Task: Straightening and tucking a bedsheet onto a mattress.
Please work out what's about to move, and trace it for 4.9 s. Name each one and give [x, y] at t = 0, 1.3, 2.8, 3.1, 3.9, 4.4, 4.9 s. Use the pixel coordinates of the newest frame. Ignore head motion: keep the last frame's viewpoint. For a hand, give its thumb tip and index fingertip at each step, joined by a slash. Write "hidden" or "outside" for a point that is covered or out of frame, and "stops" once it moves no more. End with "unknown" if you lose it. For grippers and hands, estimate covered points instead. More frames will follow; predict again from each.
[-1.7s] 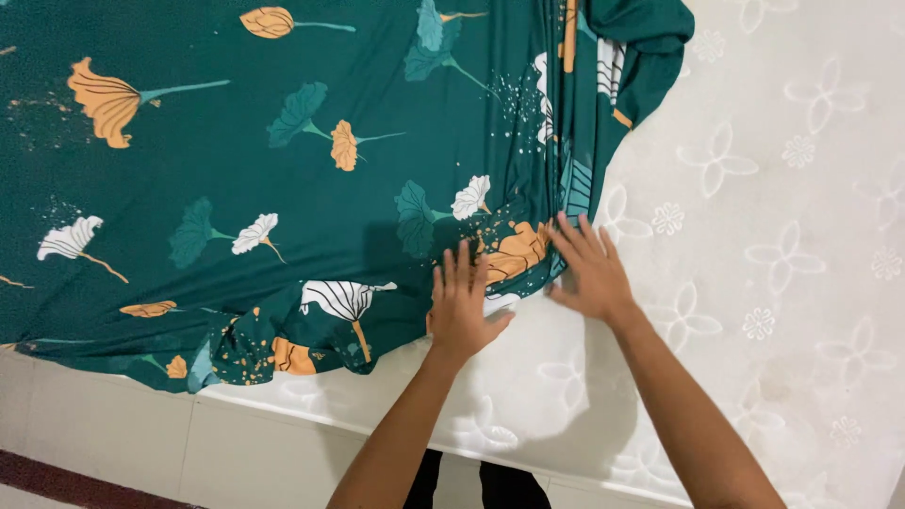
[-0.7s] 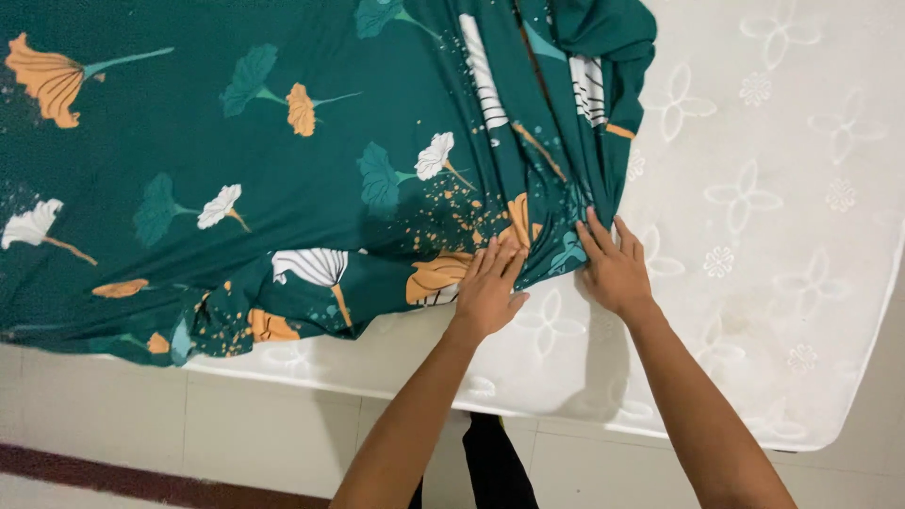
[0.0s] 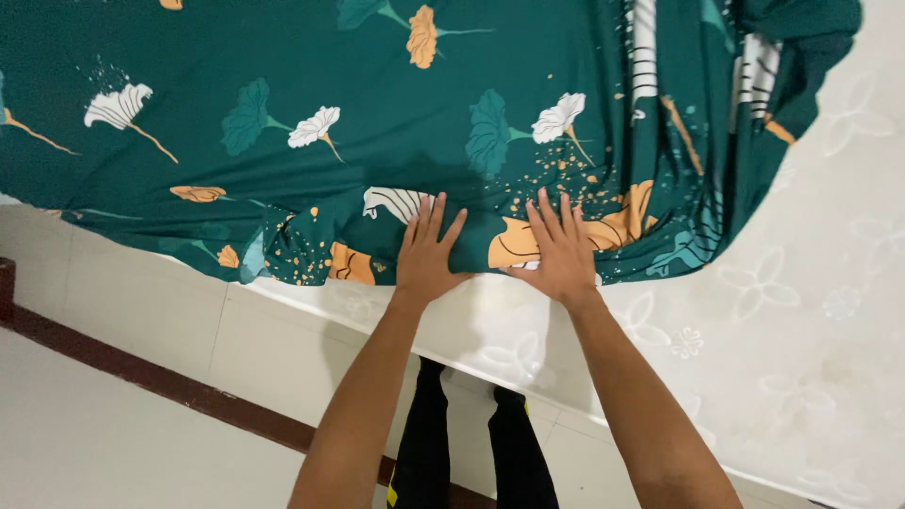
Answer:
green floral bedsheet: [396, 113] [380, 166] [361, 172] [364, 168] [350, 236] [367, 227] [334, 208]
left hand: [476, 279]/[465, 209] [463, 256]/[465, 229] [326, 269]/[316, 230] [323, 245]/[327, 221] [335, 371]/[308, 329] [478, 354]/[471, 313] [424, 273]/[426, 264]
right hand: [503, 273]/[528, 203] [524, 273]/[511, 240] [383, 276]/[373, 231] [394, 267]/[377, 228] [371, 365]/[361, 327] [529, 331]/[519, 295] [507, 266]/[506, 242]

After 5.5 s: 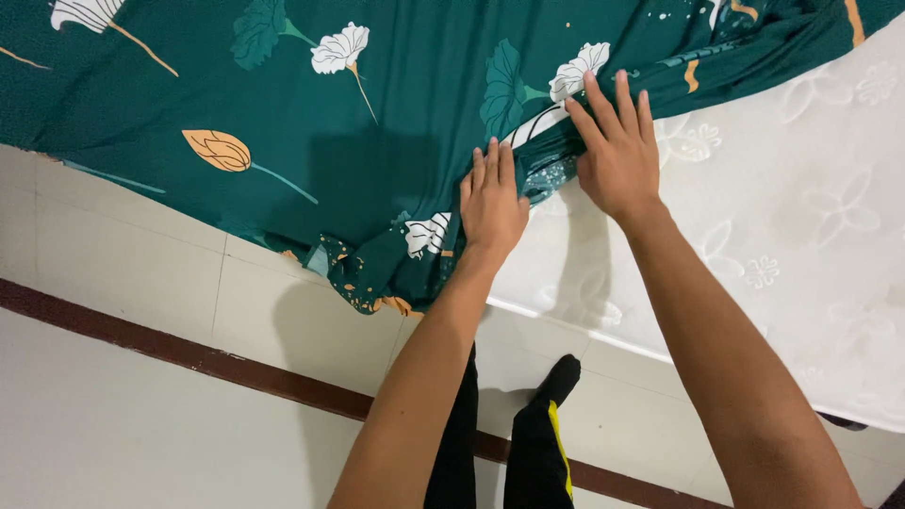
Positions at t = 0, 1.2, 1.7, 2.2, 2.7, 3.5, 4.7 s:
green floral bedsheet: [346, 113] [632, 237] [612, 253] [589, 261] [577, 261] [565, 280] [493, 297]
left hand: [521, 199]/[504, 146] [686, 347]/[688, 300] [658, 326]/[652, 271] [637, 316]/[631, 272] [625, 321]/[622, 274] [615, 308]/[617, 281] [469, 354]/[462, 343]
right hand: [588, 154]/[567, 99] [721, 296]/[710, 260] [677, 291]/[678, 242] [662, 278]/[661, 241] [658, 278]/[658, 243] [666, 278]/[657, 249] [514, 348]/[491, 330]

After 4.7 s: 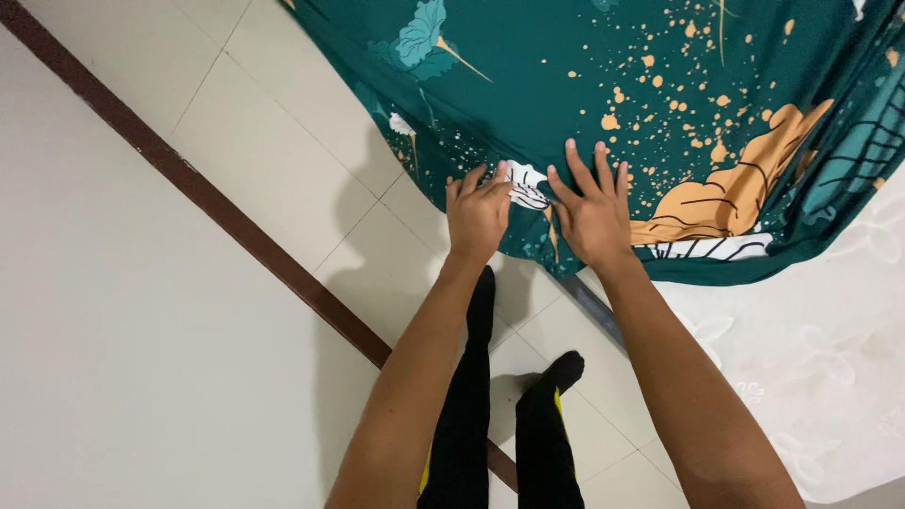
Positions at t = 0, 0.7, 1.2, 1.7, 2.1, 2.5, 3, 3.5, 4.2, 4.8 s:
green floral bedsheet: [580, 92] [612, 98] [619, 108] [633, 70] outside stops
left hand: [509, 196]/[510, 182] [539, 203]/[536, 187] [557, 180]/[557, 173] [547, 218]/[551, 200] [595, 301]/[609, 251] outside unknown
right hand: [554, 207]/[546, 172] [609, 223]/[610, 198] [639, 204]/[636, 188] [667, 249]/[677, 221] outside unknown

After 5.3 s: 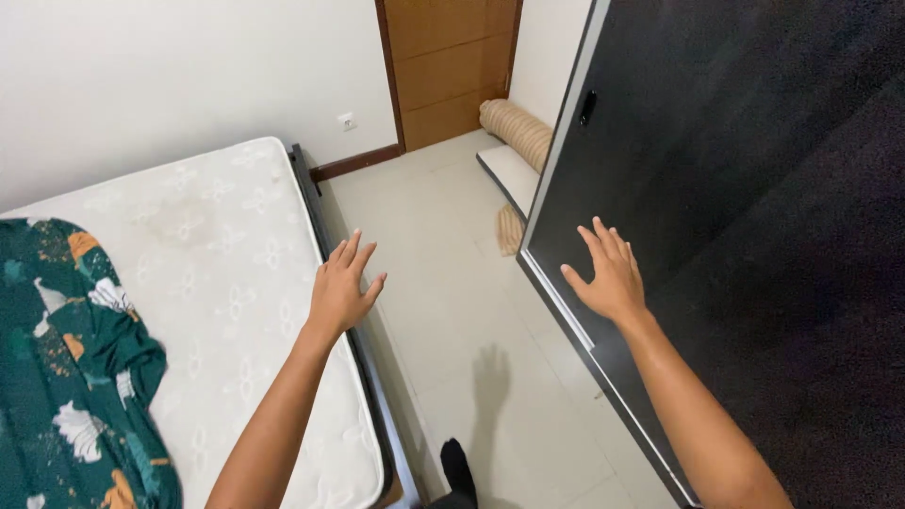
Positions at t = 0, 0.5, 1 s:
left hand: [382, 276]/[372, 245] [361, 193]/[349, 165] [350, 138]/[334, 116]
right hand: [565, 269]/[581, 226] [524, 187]/[533, 148] [480, 116]/[481, 85]

